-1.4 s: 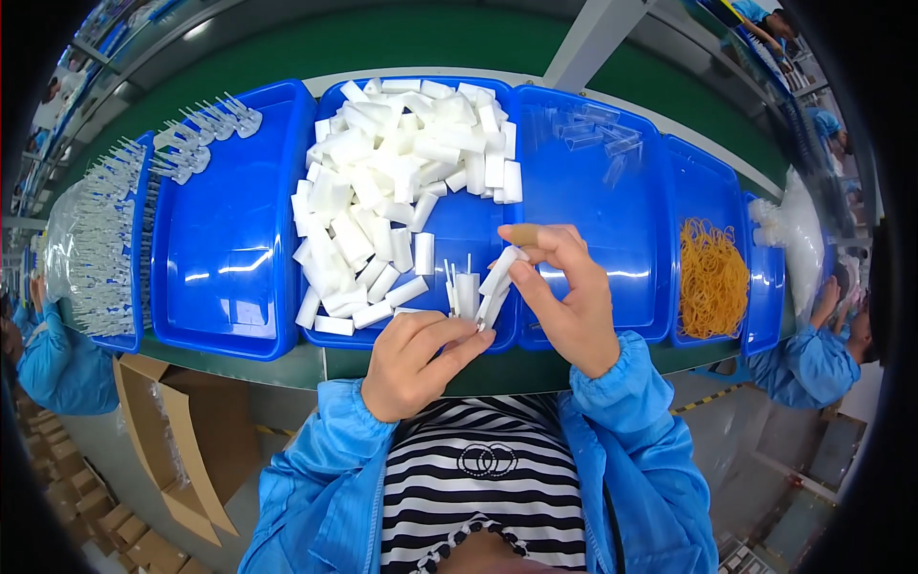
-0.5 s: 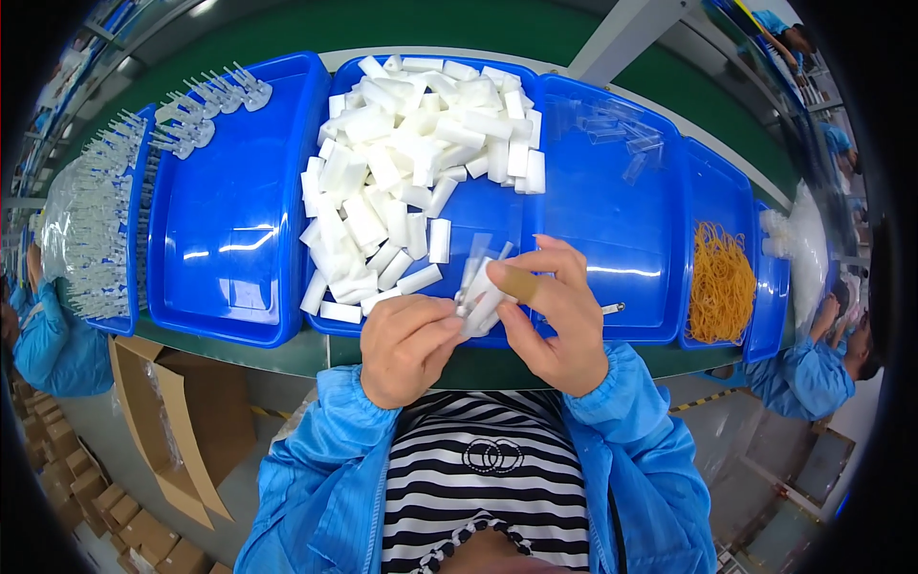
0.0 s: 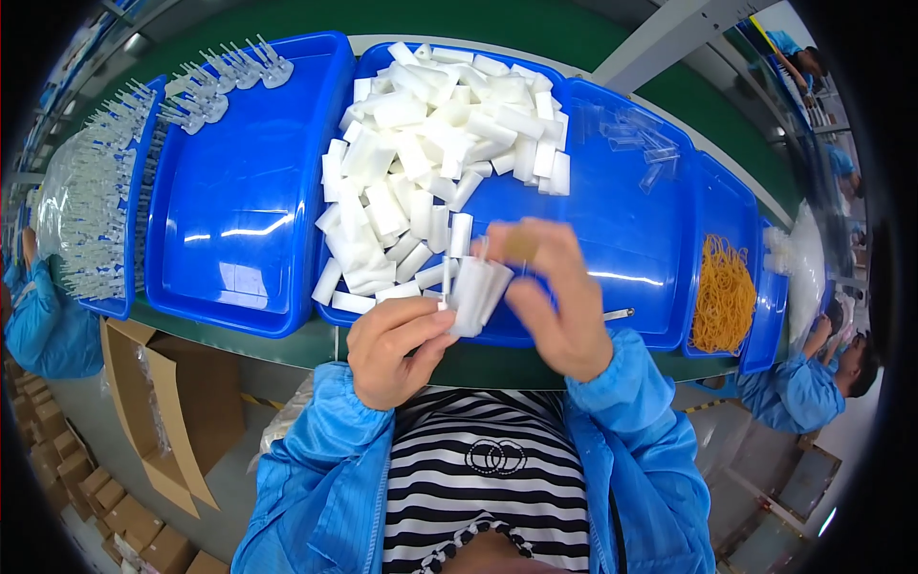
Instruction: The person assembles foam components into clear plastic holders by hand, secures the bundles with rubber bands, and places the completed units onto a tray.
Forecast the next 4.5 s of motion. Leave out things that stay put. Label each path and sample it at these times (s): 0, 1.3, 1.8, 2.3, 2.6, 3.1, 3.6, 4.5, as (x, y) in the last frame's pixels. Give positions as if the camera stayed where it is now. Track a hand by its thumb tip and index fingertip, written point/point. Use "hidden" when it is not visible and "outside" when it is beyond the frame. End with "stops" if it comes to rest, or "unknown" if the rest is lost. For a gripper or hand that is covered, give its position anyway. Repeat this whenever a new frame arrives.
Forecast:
clear pronged plastic holder with foam wedges: (470, 296) (496, 317) (483, 325) (453, 293) (447, 292) (464, 298) (481, 307) (505, 299)
white foam wedge: (460, 235) (547, 246) (501, 326) hidden hidden hidden hidden hidden
white foam wedge: hidden hidden hidden hidden (480, 228) (517, 249) (510, 282) hidden
left hand: (457, 334)/(452, 313) (479, 366)/(513, 348) (477, 350)/(478, 334) (449, 332)/(452, 324) (450, 328)/(459, 319) (454, 350)/(481, 331) (464, 354)/(496, 339) (497, 348)/(479, 275)
right hand: (511, 275)/(495, 244) (559, 243)/(560, 212) (510, 332)/(508, 296) (494, 226)/(482, 197) (499, 240)/(484, 218) (525, 244)/(523, 227) (526, 283)/(529, 260) (531, 317)/(543, 293)

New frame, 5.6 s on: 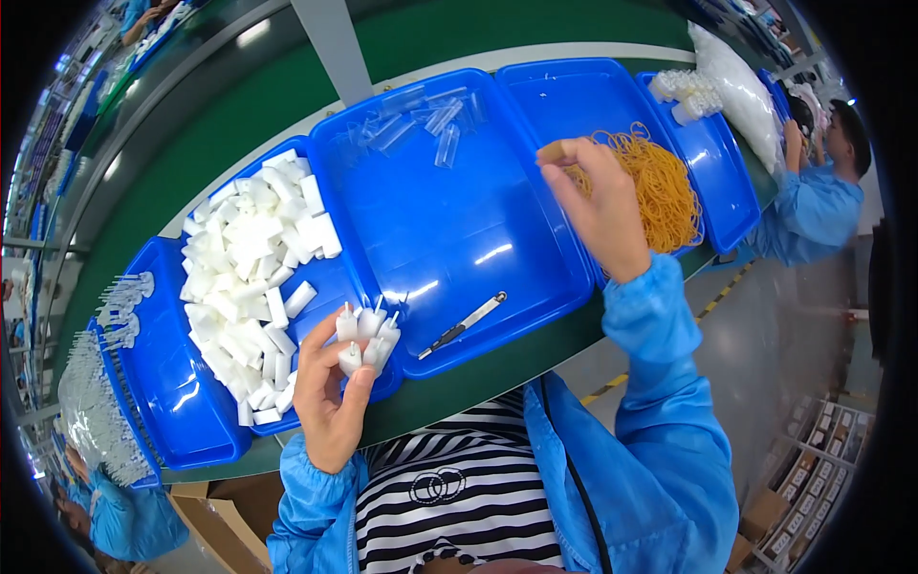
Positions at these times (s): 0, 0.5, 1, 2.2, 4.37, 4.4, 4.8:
clear pronged plastic holder with foam wedges: (366, 342) (370, 343) (369, 362) (359, 360) (370, 362) (374, 361) (358, 360)
clear plastic divider: hidden hidden (397, 308) (400, 351) hidden hidden hidden
left hand: (369, 367)/(363, 340) (385, 368)/(372, 335) (384, 384)/(371, 357) (374, 377)/(368, 352) (372, 393)/(357, 365) (373, 392)/(359, 364) (354, 391)/(342, 363)
right hand: (541, 176)/(540, 160) (467, 197)/(448, 186) (406, 314)/(380, 266) (403, 360)/(395, 322) (403, 220)/(385, 197) (410, 181)/(392, 160) (427, 220)/(408, 204)

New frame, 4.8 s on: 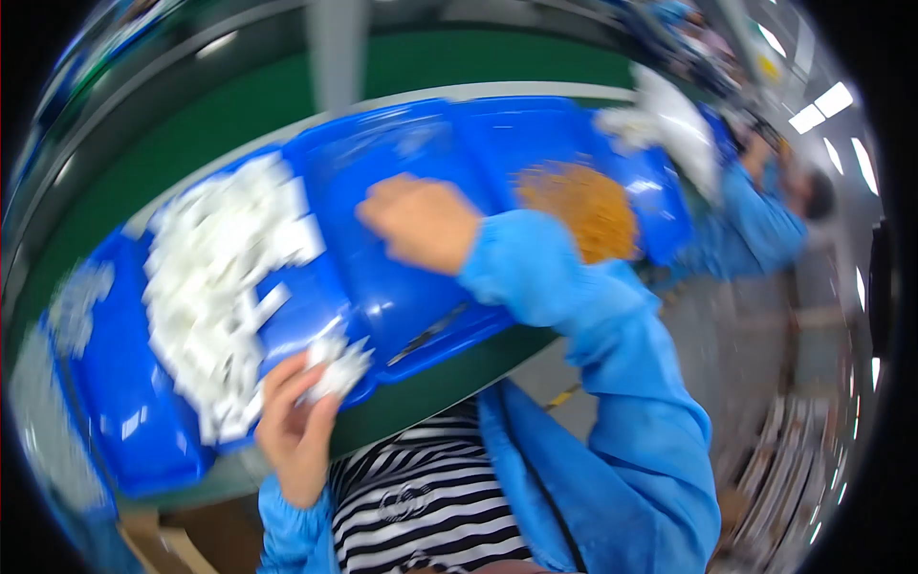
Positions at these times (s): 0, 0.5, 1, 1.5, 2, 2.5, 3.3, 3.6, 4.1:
clear pronged plastic holder with foam wedges: (336, 367) (350, 348) (342, 357) (342, 357) (352, 357) (344, 359) (372, 357) (367, 358) (348, 360)
clear plastic divider: hidden (410, 276) (391, 307) (390, 326) (396, 321) (392, 326) hidden hidden hidden
left hand: (331, 400)/(320, 370) (355, 382)/(340, 359) (352, 383)/(337, 362) (355, 378)/(343, 354) (370, 376)/(363, 354) (364, 375)/(349, 358) (359, 395)/(346, 373) (366, 399)/(339, 353) (351, 383)/(345, 354)
right hand: (399, 234)/(382, 218) (382, 302)/(398, 243) (369, 312)/(383, 280) (361, 344)/(376, 316) (370, 340)/(385, 310) (365, 345)/(376, 321) (388, 354)/(389, 316) (394, 369)/(394, 329) (433, 164)/(414, 142)

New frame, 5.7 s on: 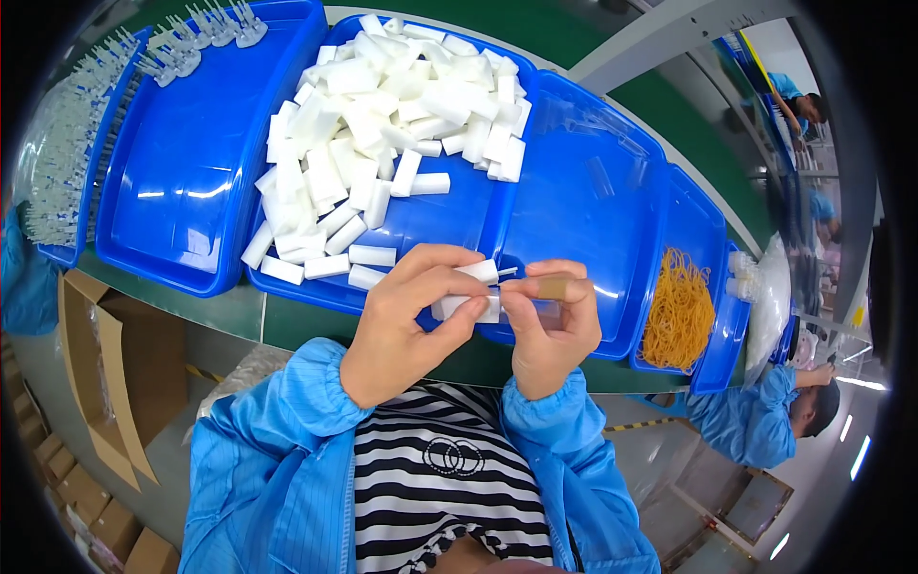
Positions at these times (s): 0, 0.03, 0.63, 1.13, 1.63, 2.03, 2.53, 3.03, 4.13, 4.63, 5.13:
clear pronged plastic holder with foam wedges: (470, 293) (471, 293) (470, 282) (497, 295) (487, 297) (483, 286) (468, 280) (466, 285) (465, 284) (468, 288) (479, 292)
clear plastic divider: (529, 307) (529, 307) (523, 289) (520, 293) hidden hidden hidden hidden hidden hidden hidden
clear plastic divider: hidden hidden hidden hidden hidden hidden (543, 261) (521, 283) (518, 293) (502, 296) hidden
left hand: (480, 310)/(482, 289) (479, 310)/(482, 289) (478, 312)/(485, 276) (462, 321)/(479, 287) (471, 318)/(482, 286) (471, 316)/(479, 280) (463, 307)/(470, 278) (464, 312)/(469, 281) (470, 309)/(475, 280) (466, 317)/(478, 277) (455, 329)/(457, 288)
right hand: (495, 293)/(526, 285) (494, 293)/(525, 285) (520, 284)/(535, 265) (536, 288)/(550, 272) (508, 319)/(527, 295) (604, 177)/(612, 157) (543, 259)/(567, 218) (508, 289)/(548, 259) (507, 297)/(540, 266) (521, 274)/(526, 258) (508, 297)/(530, 274)

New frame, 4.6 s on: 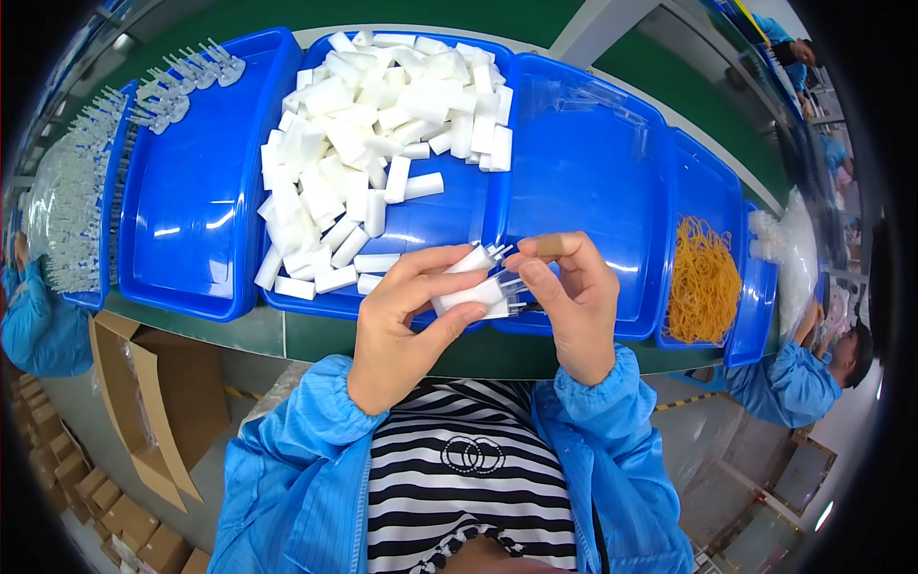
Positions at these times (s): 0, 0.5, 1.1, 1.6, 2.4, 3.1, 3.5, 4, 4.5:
clear pronged plastic holder with foam wedges: (473, 284) (482, 287) (489, 304) (488, 299) (469, 277) (473, 282) stops
left hand: (475, 312)/(481, 272) (463, 326)/(460, 286) (459, 336)/(455, 300) (466, 325)/(479, 279) (469, 303)/(470, 273) (474, 304)/(479, 276) (477, 302)/(480, 277) (478, 293)/(478, 278) (481, 308)/(482, 267)
right hand: (523, 263)/(528, 247) (512, 289)/(532, 263) (519, 297)/(531, 276) (519, 310)/(530, 287) (613, 165)/(615, 141) (503, 280)/(526, 260) (498, 283)/(527, 265) (499, 286)/(526, 271) (503, 276)/(514, 262)

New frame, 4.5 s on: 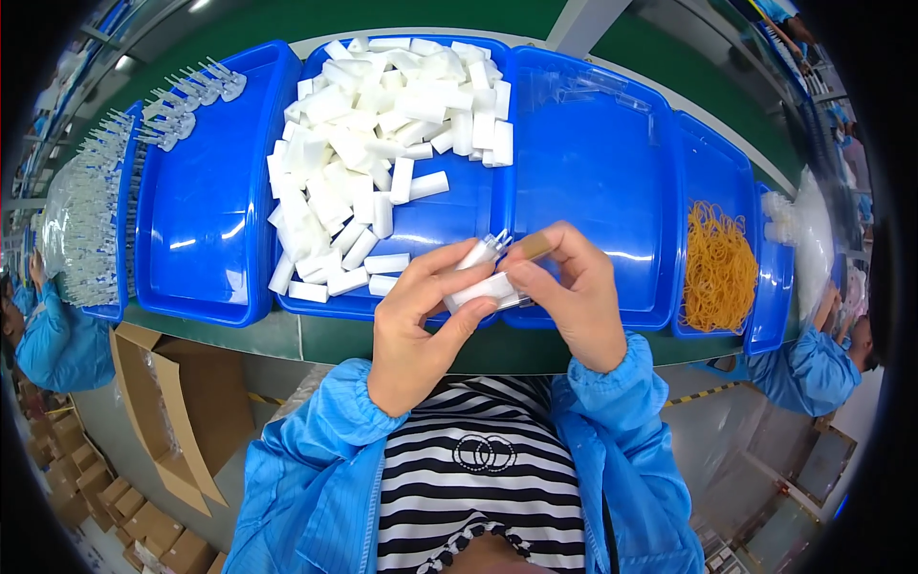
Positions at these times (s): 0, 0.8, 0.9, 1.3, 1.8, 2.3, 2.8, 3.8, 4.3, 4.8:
clear pronged plastic holder with foam wedges: (482, 280) (497, 293) (490, 290) (475, 273) (520, 302) (507, 302) (481, 278) (508, 252) (443, 222) (488, 293)
orange rubber band: hidden hidden hidden hidden hidden hidden hidden (559, 253) (534, 211) (563, 232)
left hand: (490, 304)/(489, 263) (477, 338)/(475, 282) (478, 334)/(469, 263) (489, 307)/(471, 237) (547, 336)/(554, 321) (543, 347)/(527, 321) (534, 324)/(517, 280) (545, 285)/(531, 263) (506, 277)/(473, 244) (533, 326)/(538, 279)
right hand: (511, 271)/(521, 256) (528, 295)/(536, 263) (524, 295)/(532, 263) (503, 316)/(522, 241) (511, 343)/(528, 275) (567, 338)/(593, 253) (711, 221)/(715, 217) (523, 302)/(561, 194) (586, 249)/(595, 218) (591, 178)/(654, 131)

